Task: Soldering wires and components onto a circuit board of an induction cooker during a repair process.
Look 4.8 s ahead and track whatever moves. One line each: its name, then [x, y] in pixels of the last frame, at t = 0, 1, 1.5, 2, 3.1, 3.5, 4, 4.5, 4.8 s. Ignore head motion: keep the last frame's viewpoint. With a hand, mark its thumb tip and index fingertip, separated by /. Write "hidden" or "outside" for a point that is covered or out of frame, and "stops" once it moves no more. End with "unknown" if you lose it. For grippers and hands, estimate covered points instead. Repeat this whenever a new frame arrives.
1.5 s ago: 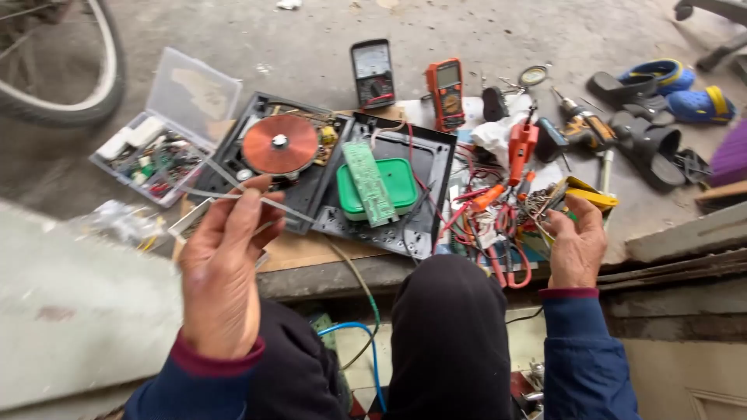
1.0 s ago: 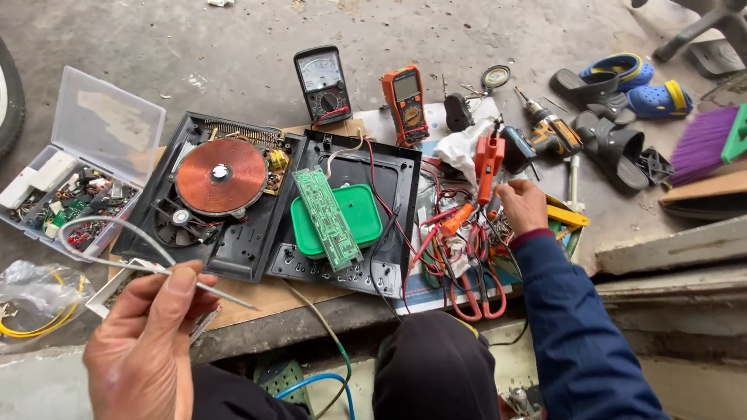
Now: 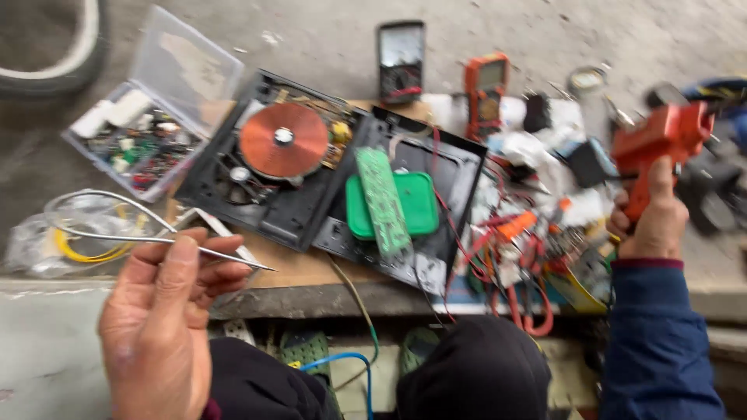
looped silver solder wire: [140, 233] outside [27, 213] [18, 191] [17, 188] [18, 190] [10, 205] [121, 153] [280, 145]
orange soldering gun: [657, 146] [357, 197] [225, 219] [212, 198] [208, 198] [212, 199] [220, 206] [479, 215] [537, 224]
left hand: [182, 258]/[190, 248] [83, 293]/[33, 283] [64, 222]/[59, 212] [68, 199]/[69, 191] [65, 201]/[64, 193] [65, 200]/[65, 194] [82, 204]/[74, 201] [174, 179]/[160, 148] [320, 184]/[293, 146]

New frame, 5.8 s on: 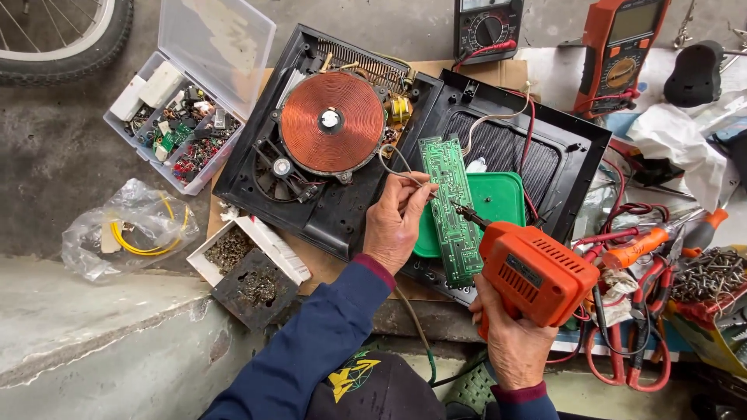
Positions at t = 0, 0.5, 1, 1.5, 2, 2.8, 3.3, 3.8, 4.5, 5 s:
right hand: [482, 286]/[511, 260] [480, 289]/[506, 266] [478, 287]/[494, 272] [477, 285]/[488, 274] [476, 285]/[488, 274] [475, 286]/[487, 274] [474, 286]/[489, 271] [473, 287]/[487, 274] stops

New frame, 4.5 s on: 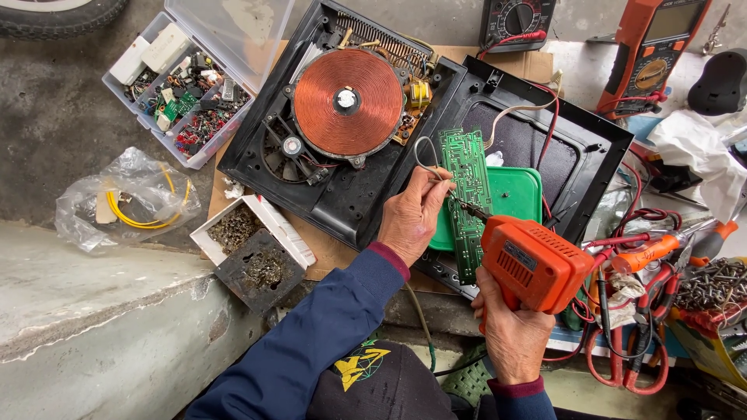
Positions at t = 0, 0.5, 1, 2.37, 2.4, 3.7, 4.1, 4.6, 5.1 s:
looped silver solder wire: [428, 161] [428, 161] [428, 161] [447, 167] [448, 167] [445, 170] [453, 174] [456, 185] [469, 178]
orange soldering gun: [531, 264] [530, 263] [530, 263] [524, 262] [524, 262] [520, 261] [521, 262] [535, 270] [550, 272]
left hand: [446, 188]/[446, 180] [446, 188]/[446, 179] [446, 188]/[445, 179] [453, 195]/[452, 184] [454, 196]/[452, 184] [449, 195]/[451, 185] [451, 198]/[455, 186] [456, 200]/[447, 195] [457, 200]/[462, 185]

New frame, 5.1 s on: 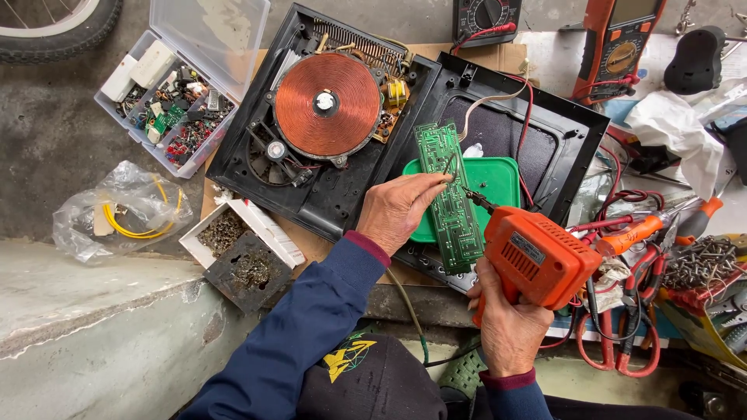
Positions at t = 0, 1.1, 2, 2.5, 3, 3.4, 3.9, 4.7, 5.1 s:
looped silver solder wire: [449, 169] [450, 167] [438, 169] [431, 165] [403, 152] [394, 154] [398, 156] stops
orange soldering gun: [535, 258] [530, 257] [530, 257] [527, 256] [521, 254] [510, 251] stops
left hand: [439, 192]/[443, 177] [440, 190]/[438, 180] [435, 191]/[438, 177] [439, 189]/[431, 187] [428, 181]/[428, 171] stops
right hand: [483, 268]/[495, 259] [480, 267]/[492, 260] [479, 268]/[491, 260] [476, 268]/[490, 258] [471, 269]/[489, 254] [464, 269]/[479, 255] stops

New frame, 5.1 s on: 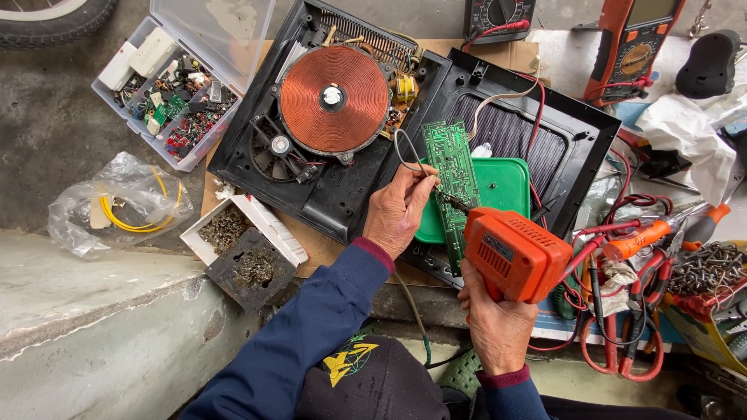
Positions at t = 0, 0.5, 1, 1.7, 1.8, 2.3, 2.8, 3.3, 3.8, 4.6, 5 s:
looped silver solder wire: [410, 155] [416, 159] [417, 160] [427, 165] [430, 167] [439, 183] [436, 174] [430, 176] [437, 174] [415, 145] [411, 152]
orange soldering gun: [514, 253] [514, 252] [514, 253] [514, 253] [514, 253] [519, 256] [538, 259] [538, 257] [538, 255] [541, 257] [534, 257]
right hand: [467, 271]/[483, 258] [466, 271]/[483, 257] [467, 271]/[483, 258] [468, 272]/[483, 259] [468, 272]/[482, 260] [472, 272]/[491, 256] [486, 270]/[502, 257] stops

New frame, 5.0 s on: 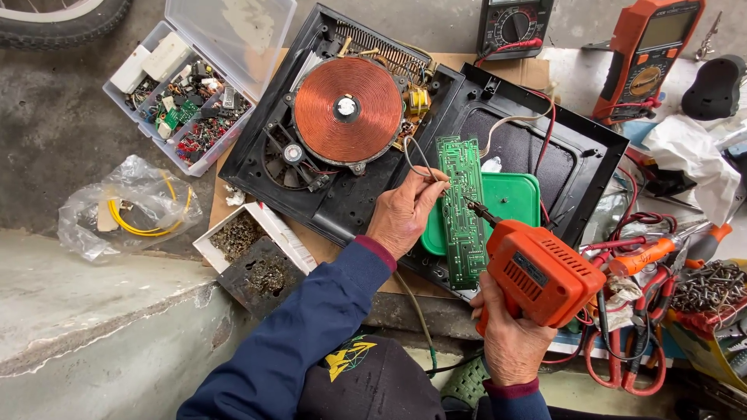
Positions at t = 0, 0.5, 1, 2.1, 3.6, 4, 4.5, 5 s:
looped silver solder wire: [420, 162] [421, 169] [424, 171] [430, 175] [466, 187] [460, 181] [458, 177] [443, 172]
orange soldering gun: [539, 272] [528, 269] [525, 268] [521, 265] [516, 266] [521, 267] [527, 268] [533, 269]
left hand: [441, 190]/[442, 180] [442, 195]/[443, 186] [442, 197]/[443, 186] [444, 199]/[446, 188] [454, 202]/[447, 197] [449, 200]/[455, 187] [454, 197]/[446, 195] [449, 196]/[452, 184]
right hand: [486, 283]/[507, 268] [480, 282]/[517, 254] [478, 281]/[500, 264] [475, 281]/[493, 265] [471, 280]/[492, 262] [475, 281]/[499, 261] [478, 280]/[500, 262] [482, 280]/[507, 263]

